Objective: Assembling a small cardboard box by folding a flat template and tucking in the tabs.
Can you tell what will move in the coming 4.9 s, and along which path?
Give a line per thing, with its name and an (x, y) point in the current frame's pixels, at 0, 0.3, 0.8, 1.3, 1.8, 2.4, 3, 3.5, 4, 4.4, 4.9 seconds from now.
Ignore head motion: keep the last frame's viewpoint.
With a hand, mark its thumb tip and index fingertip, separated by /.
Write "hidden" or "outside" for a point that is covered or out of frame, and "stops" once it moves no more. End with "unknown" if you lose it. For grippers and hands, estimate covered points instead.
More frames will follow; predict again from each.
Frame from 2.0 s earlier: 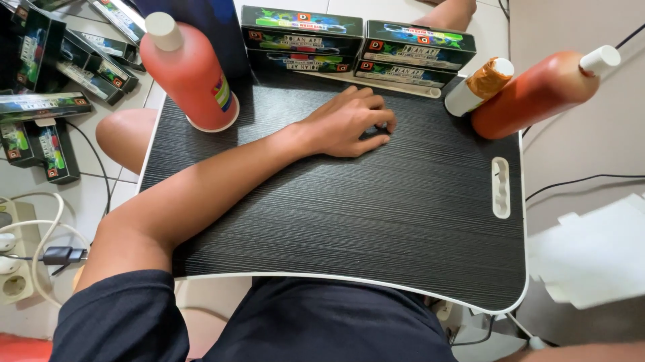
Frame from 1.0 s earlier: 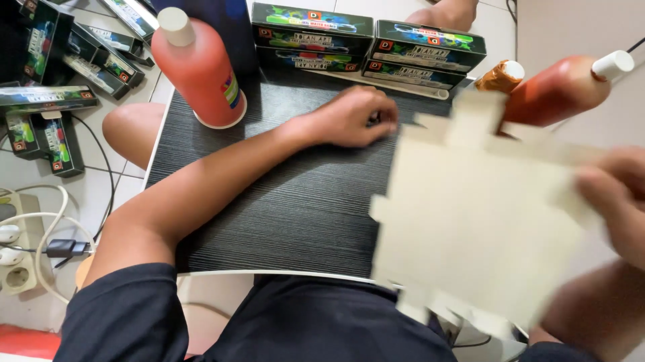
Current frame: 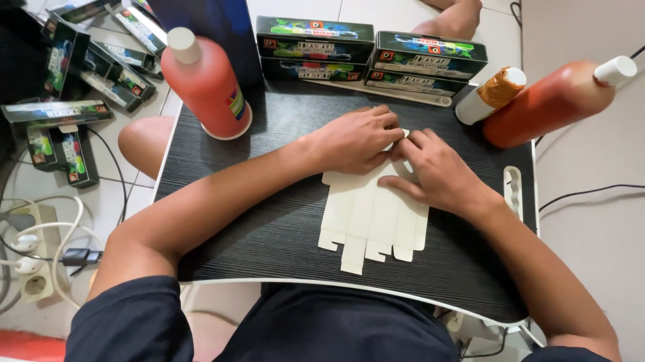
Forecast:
left hand: (387, 154)/(389, 145) (389, 159)/(392, 142) (384, 168)/(392, 128) (380, 159)/(388, 124) (379, 155)/(389, 119) (378, 154)/(386, 119) (378, 153)/(384, 144) (378, 155)/(381, 143) (377, 153)/(379, 142) stops
right hand: (382, 180)/(398, 159) (379, 179)/(396, 160) (380, 153)/(393, 148) (376, 134)/(394, 140) (391, 131)/(397, 116) (386, 134)/(397, 116) (393, 137)/(397, 134) (393, 135)/(401, 135) (399, 139)/(403, 134) stops

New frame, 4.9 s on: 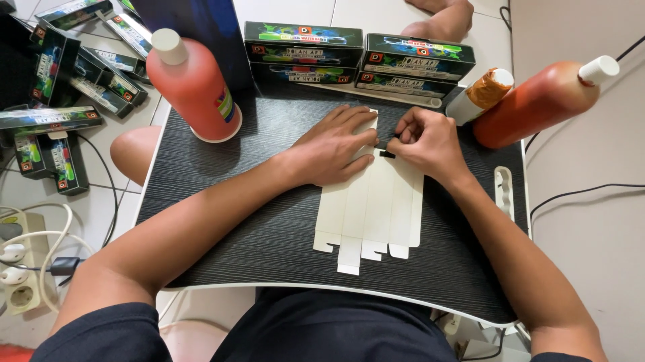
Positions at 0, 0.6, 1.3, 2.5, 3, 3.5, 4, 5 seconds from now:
left hand: (371, 159)/(367, 148) (371, 158)/(365, 146) (370, 157)/(378, 102) (378, 150)/(385, 138) (365, 155)/(377, 146) (369, 152)/(368, 148) (367, 154)/(363, 139) (365, 152)/(361, 142)
right hand: (395, 143)/(400, 137) (403, 161)/(398, 136) (405, 134)/(406, 120) (394, 141)/(392, 128) (393, 140)/(393, 129) (386, 147)/(387, 141) (371, 154)/(387, 144) (374, 155)/(384, 146)

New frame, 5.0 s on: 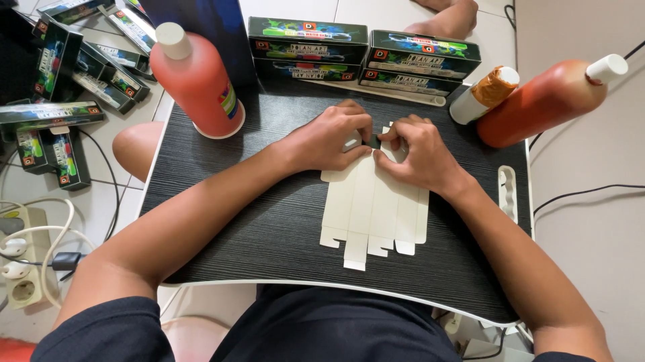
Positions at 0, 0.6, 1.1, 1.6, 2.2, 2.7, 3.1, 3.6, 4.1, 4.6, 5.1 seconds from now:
flat cardboard box template: (375, 194) (374, 194) (375, 194) (374, 194) (375, 193) (374, 192) (385, 192) (391, 192) stops
left hand: (366, 151)/(362, 141) (367, 150)/(366, 142) (366, 150)/(364, 142) (366, 149)/(364, 139) (355, 141)/(368, 134) (357, 140)/(373, 91) (361, 144)/(379, 102) (367, 146)/(371, 125) (370, 152)/(364, 126) stops
right hand: (376, 154)/(385, 145) (375, 151)/(374, 131) (375, 153)/(382, 139) (374, 153)/(381, 140) (377, 155)/(389, 147) (380, 145)/(382, 124) (378, 142)/(390, 131) (383, 142)/(375, 133) (382, 143)/(378, 139) (383, 141)/(385, 136) (383, 142)/(381, 140)

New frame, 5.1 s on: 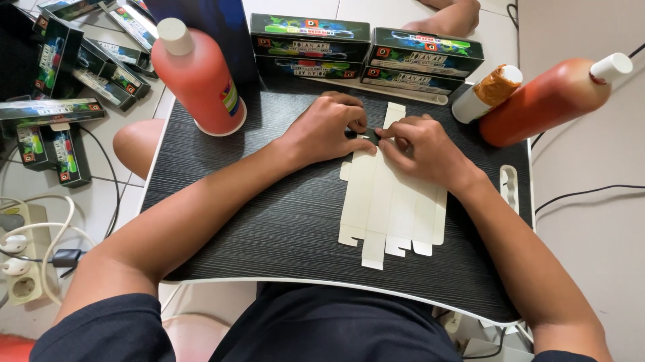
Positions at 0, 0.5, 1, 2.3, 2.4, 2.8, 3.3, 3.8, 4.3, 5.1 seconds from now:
left hand: (372, 149)/(361, 129) (372, 149)/(367, 117) (374, 148)/(375, 119) (373, 150)/(363, 131) stops
right hand: (383, 142)/(381, 140) (386, 152)/(399, 151) (385, 150)/(380, 130) (404, 147)/(421, 133) (407, 147)/(421, 142) (412, 134)/(423, 140) (414, 137)/(422, 137) (428, 140)/(427, 128) (427, 136)/(424, 129) (418, 160)/(423, 139)

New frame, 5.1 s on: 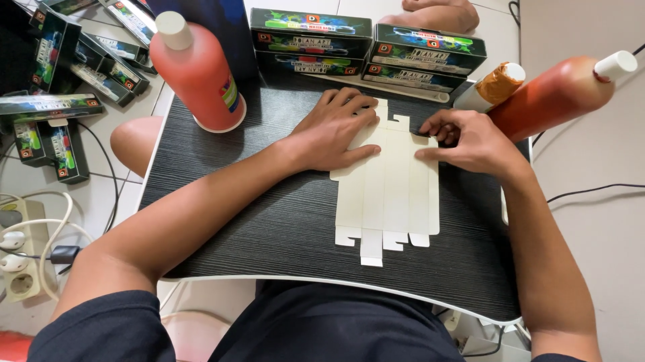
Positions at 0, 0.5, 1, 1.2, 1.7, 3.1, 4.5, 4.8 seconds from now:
left hand: (377, 149)/(369, 127) (374, 144)/(386, 126) (379, 146)/(349, 141) (376, 143)/(353, 142) (368, 145)/(392, 117) (370, 150)/(376, 135) (372, 136)/(372, 135) (365, 122)/(362, 115)
right hand: (421, 158)/(427, 137) (417, 128)/(428, 129) (401, 154)/(417, 118) (409, 162)/(425, 127) (410, 160)/(410, 129) (418, 174)/(430, 168) (449, 180)/(447, 176) (441, 155)/(441, 146)

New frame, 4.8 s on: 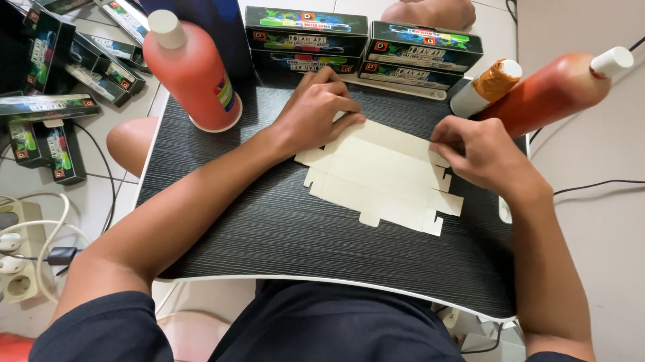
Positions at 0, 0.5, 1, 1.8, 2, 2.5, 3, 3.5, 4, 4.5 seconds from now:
left hand: (362, 119)/(358, 112) (359, 131)/(369, 134) (344, 126)/(348, 133) (327, 121)/(345, 128) (335, 124)/(349, 115) (337, 123)/(346, 125) (332, 130)/(353, 124) (337, 131)/(334, 126) (334, 137)/(357, 129) (343, 139)/(354, 135)
right hand: (438, 151)/(438, 142) (416, 153)/(409, 150) (440, 158)/(429, 149) (444, 159)/(430, 149) (435, 159)/(432, 145) (441, 153)/(435, 146) (434, 169)/(414, 146) (436, 161)/(445, 157) (437, 161)/(434, 146) (433, 153)/(431, 150)

